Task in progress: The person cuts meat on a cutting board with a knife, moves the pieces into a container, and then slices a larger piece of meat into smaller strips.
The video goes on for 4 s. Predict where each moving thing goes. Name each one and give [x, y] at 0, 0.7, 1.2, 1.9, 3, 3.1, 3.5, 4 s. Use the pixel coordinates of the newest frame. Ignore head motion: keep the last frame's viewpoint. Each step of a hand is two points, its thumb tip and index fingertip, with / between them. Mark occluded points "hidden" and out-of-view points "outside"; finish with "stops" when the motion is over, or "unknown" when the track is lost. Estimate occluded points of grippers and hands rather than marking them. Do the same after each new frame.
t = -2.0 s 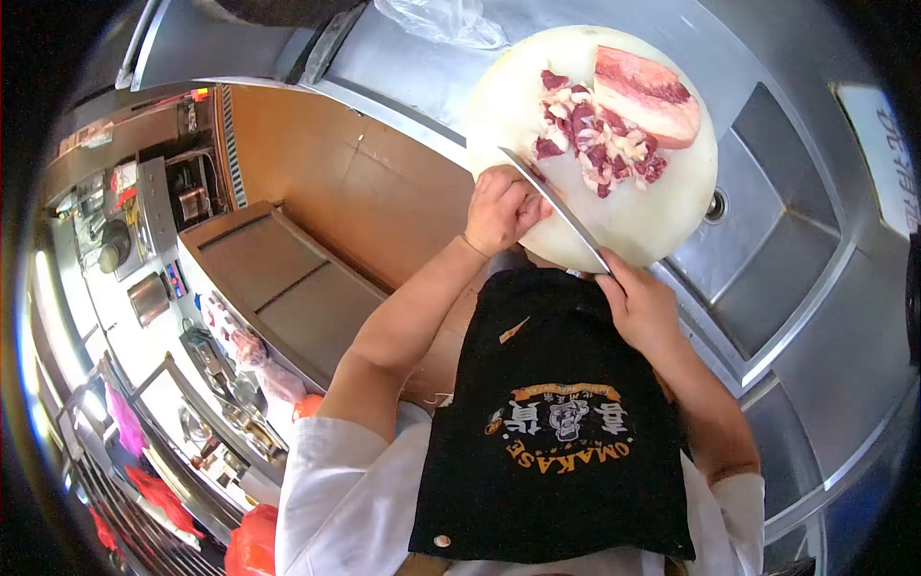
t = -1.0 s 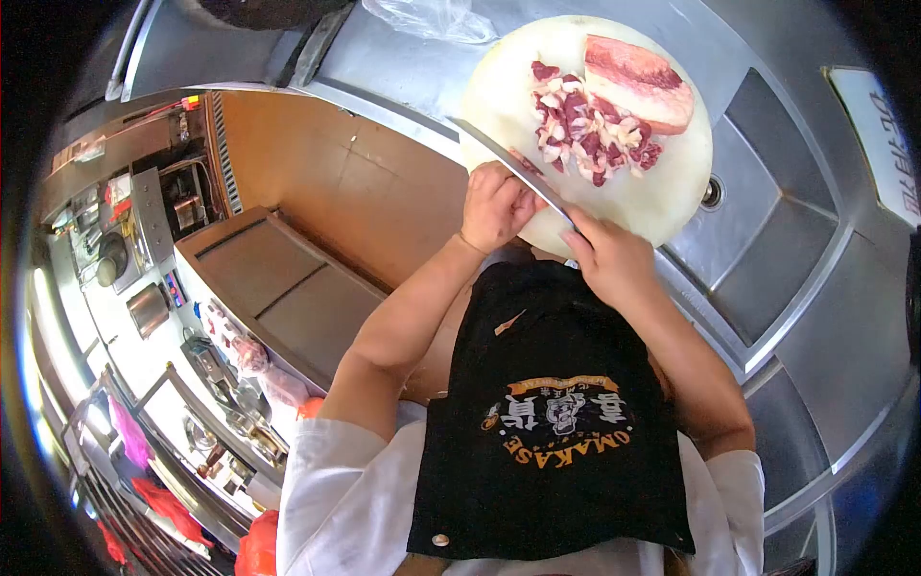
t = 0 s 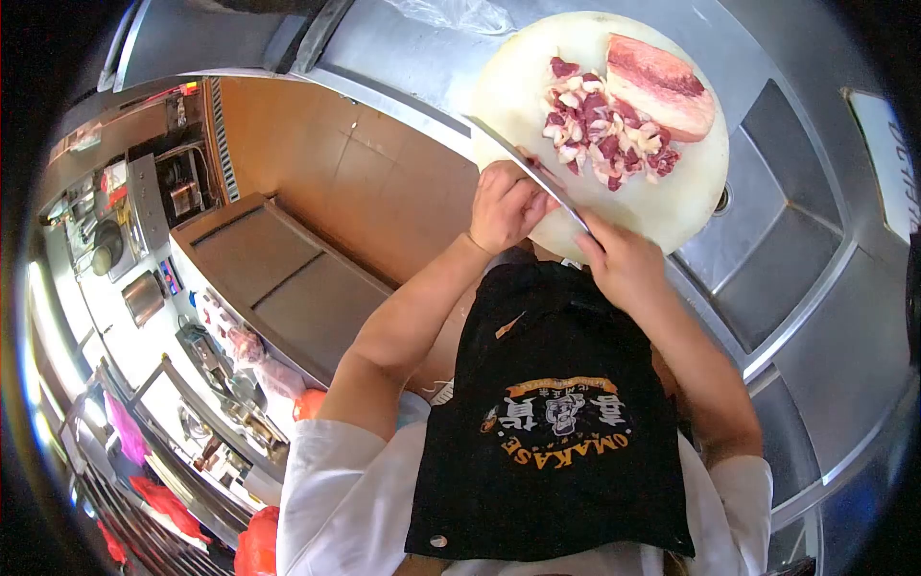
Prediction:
steel cleaver with black handle: [535, 173] [559, 203] [560, 194] [560, 177] [530, 187] [509, 156] [554, 217] [546, 186]
small strip of raw meat: [534, 171] [538, 179] [543, 189] [533, 183] [528, 183] stops
left hand: [544, 198]/[543, 183] [539, 199]/[544, 183] [540, 202]/[540, 188] [536, 205]/[538, 192] [532, 205]/[534, 189] [535, 208]/[533, 195] [526, 205]/[528, 191] [527, 207]/[528, 197]
right hand: [579, 237]/[580, 212] [608, 276]/[607, 242] [603, 254]/[604, 223] [585, 223]/[587, 190] [571, 245]/[569, 211] [537, 192]/[536, 163] [603, 287]/[605, 255] [580, 237]/[581, 207]

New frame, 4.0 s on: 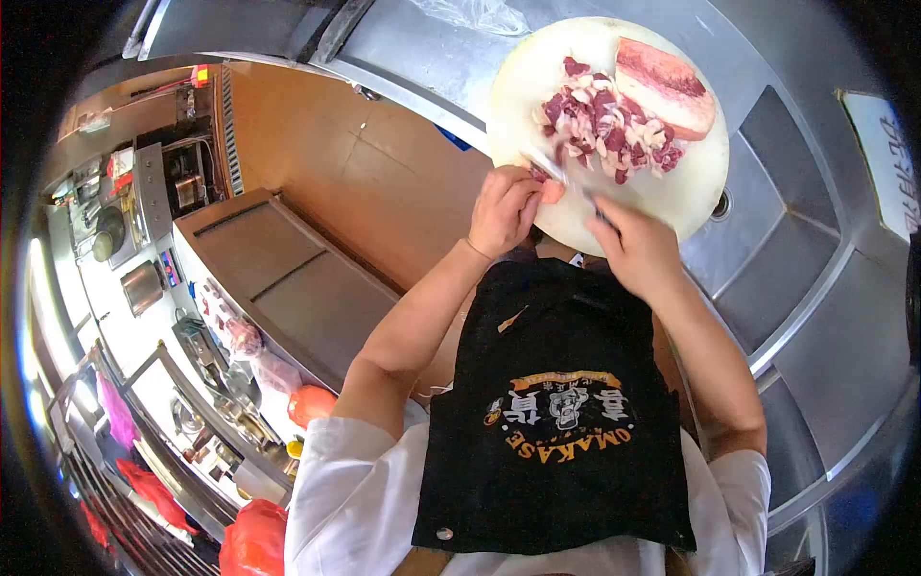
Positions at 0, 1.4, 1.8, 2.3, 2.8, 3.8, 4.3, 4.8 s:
steel cleaver with black handle: [558, 173] [552, 202] [523, 117] [494, 142] [575, 154] [540, 195] [543, 202] [565, 135]
small strip of raw meat: [537, 174] [532, 180] [531, 181] [529, 177] [529, 179] [523, 180] [521, 185] hidden
left hand: [538, 196]/[539, 185] [534, 198]/[535, 187] [530, 199]/[533, 189] [530, 196]/[532, 188] [525, 196]/[526, 187] [521, 195]/[526, 186] [517, 198]/[525, 190] [540, 182]/[546, 178]
right hand: [590, 222]/[591, 194] [603, 266]/[605, 240] [556, 176]/[561, 156] [549, 185]/[546, 164] [604, 226]/[608, 196] [584, 246]/[583, 219] [588, 253]/[588, 225] [587, 194]/[594, 170]

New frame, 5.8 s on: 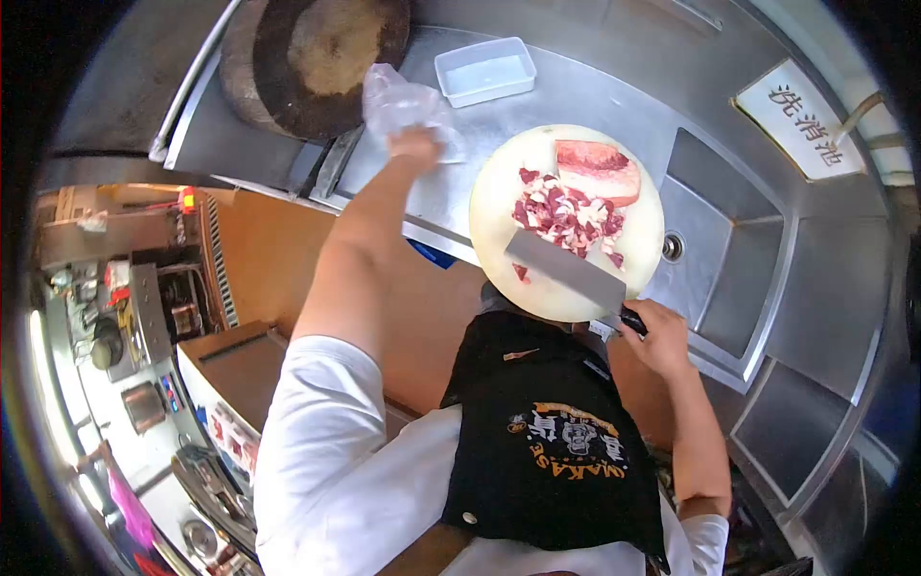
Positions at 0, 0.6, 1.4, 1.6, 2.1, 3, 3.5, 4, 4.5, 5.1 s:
steel cleaver with black handle: [568, 272] [640, 297] [559, 275] [546, 258] [542, 171] [502, 211] [583, 243] [614, 261] [627, 287] [621, 277]
pile of small meat pieces: [567, 217] [567, 217] [552, 200] [526, 175] [468, 110] [451, 107] [451, 107] [467, 131] [461, 117] [461, 117]
clear plastic container: [485, 72] [483, 75] [459, 126] stops
crumpled clear plastic bag: [404, 111] [385, 128] stops
left hand: [437, 144]/[428, 135] [469, 110]/[471, 96] [561, 224]/[541, 188] [537, 200]/[512, 166] [470, 123]/[469, 117] [496, 163]/[486, 137] [501, 147]/[501, 135] [488, 112]/[490, 106] [515, 133]/[511, 127] [517, 120]/[515, 117]
right hand: [625, 321]/[628, 302] [631, 348]/[624, 349] [549, 332]/[558, 311] [539, 324]/[549, 295] [559, 241]/[561, 227] [499, 270]/[501, 252] [567, 307]/[570, 297] [587, 328]/[591, 316] [593, 349]/[599, 336] [591, 338]/[598, 325]

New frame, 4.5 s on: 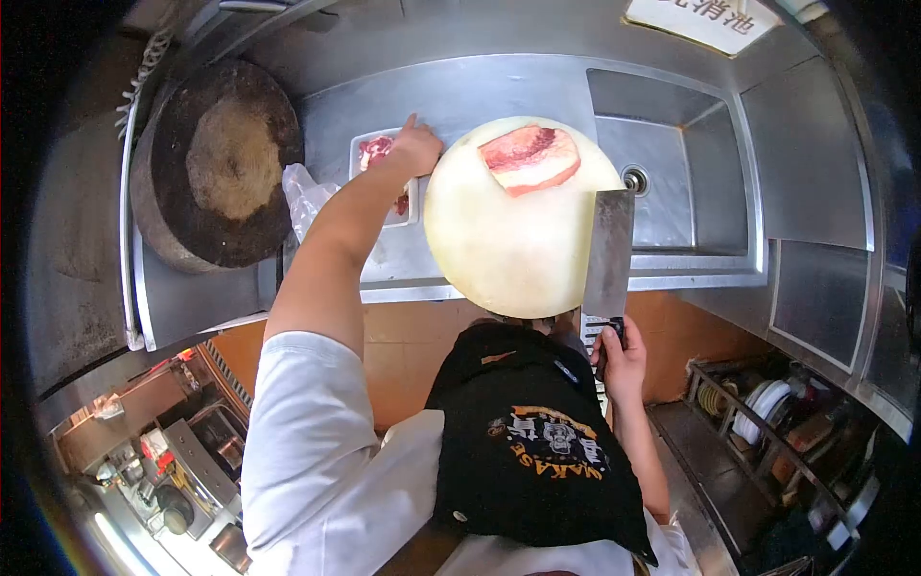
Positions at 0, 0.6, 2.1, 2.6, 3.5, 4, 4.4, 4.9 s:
steel cleaver with black handle: [609, 255] [599, 248] [615, 204] [573, 209] [516, 221] [515, 221] [509, 217] [516, 220]
large slab of raw meat: [530, 158] [530, 158] [546, 177] [505, 221] [515, 219] stops
left hand: [437, 159]/[431, 154] [432, 146]/[429, 143] [539, 167]/[549, 167] [514, 245]/[503, 266] [509, 236]/[509, 228] stops
right hand: [604, 328]/[604, 313] [597, 318]/[599, 303] [640, 261]/[633, 249] [614, 264]/[608, 245] [568, 266]/[568, 251] [568, 266]/[570, 253] [561, 263]/[560, 245] [563, 261]/[563, 247]

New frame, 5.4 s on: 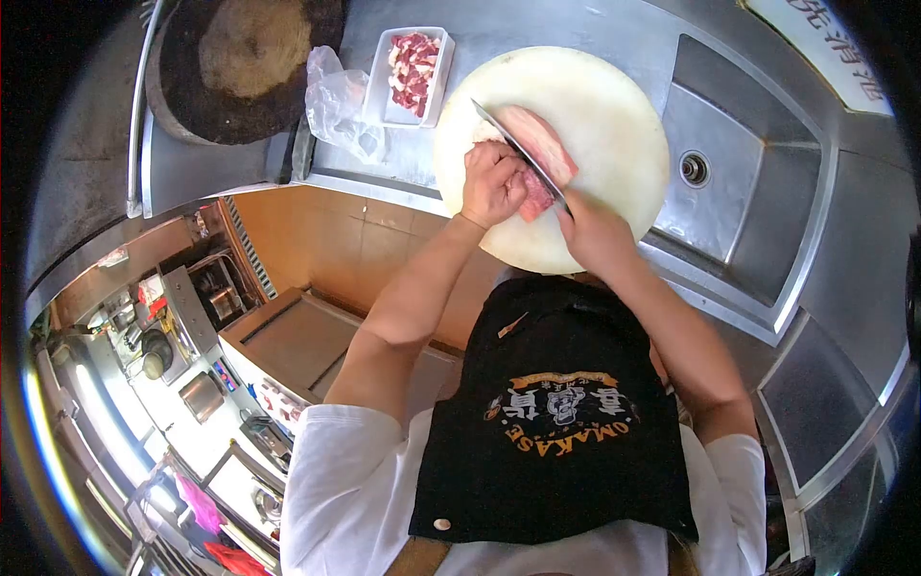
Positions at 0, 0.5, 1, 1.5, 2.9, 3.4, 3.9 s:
steel cleaver with black handle: [521, 151] [578, 220] [655, 218] [656, 266] [581, 166] [581, 160] [568, 171]
large slab of raw meat: [534, 161] [525, 183] [516, 196] [603, 62] [589, 87] stops
fatty half of the meat slab: hidden hidden [563, 126] [563, 126] [532, 173] [533, 158] [539, 152]
left hand: [515, 174]/[521, 166] [509, 203]/[516, 185] [494, 205]/[509, 179] [581, 82]/[600, 45] [525, 200]/[522, 171] [538, 184]/[541, 164] [542, 172]/[553, 156]
right hand: [559, 210]/[567, 198] [625, 292]/[630, 272] [661, 300]/[666, 281] [622, 335]/[629, 321] [614, 239]/[622, 215] [611, 235]/[617, 208] [626, 244]/[624, 220]

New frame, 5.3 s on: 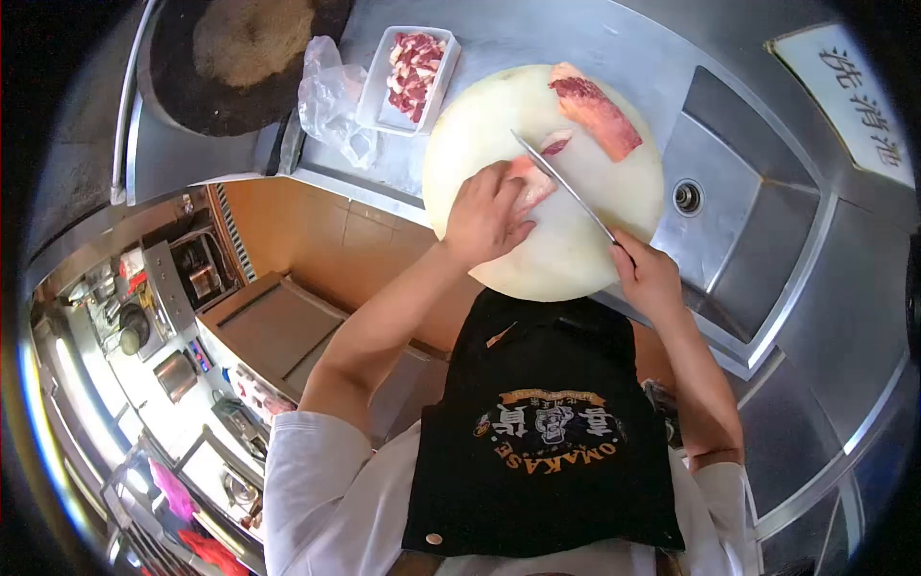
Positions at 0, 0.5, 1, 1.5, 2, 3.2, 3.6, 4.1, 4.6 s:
steel cleaver with black handle: [563, 183] [599, 205] [581, 225] [535, 183] [513, 145] [564, 191] [576, 223] [559, 196] [506, 160]
fatty half of the meat slab: [527, 186] [550, 215] [559, 211] [556, 208] [549, 205] [556, 207] [553, 207] [552, 210] [543, 203]
left hand: [522, 216]/[525, 180] [538, 239]/[540, 210] [563, 233]/[568, 212] [562, 232]/[568, 214] stops
right hand: [613, 250]/[611, 231] [653, 264]/[649, 246] [633, 293]/[631, 263] [595, 249]/[590, 226] [565, 174]/[560, 157] [615, 251]/[610, 224] [631, 289]/[627, 262] [618, 259]/[613, 231] [554, 195]/[551, 176]

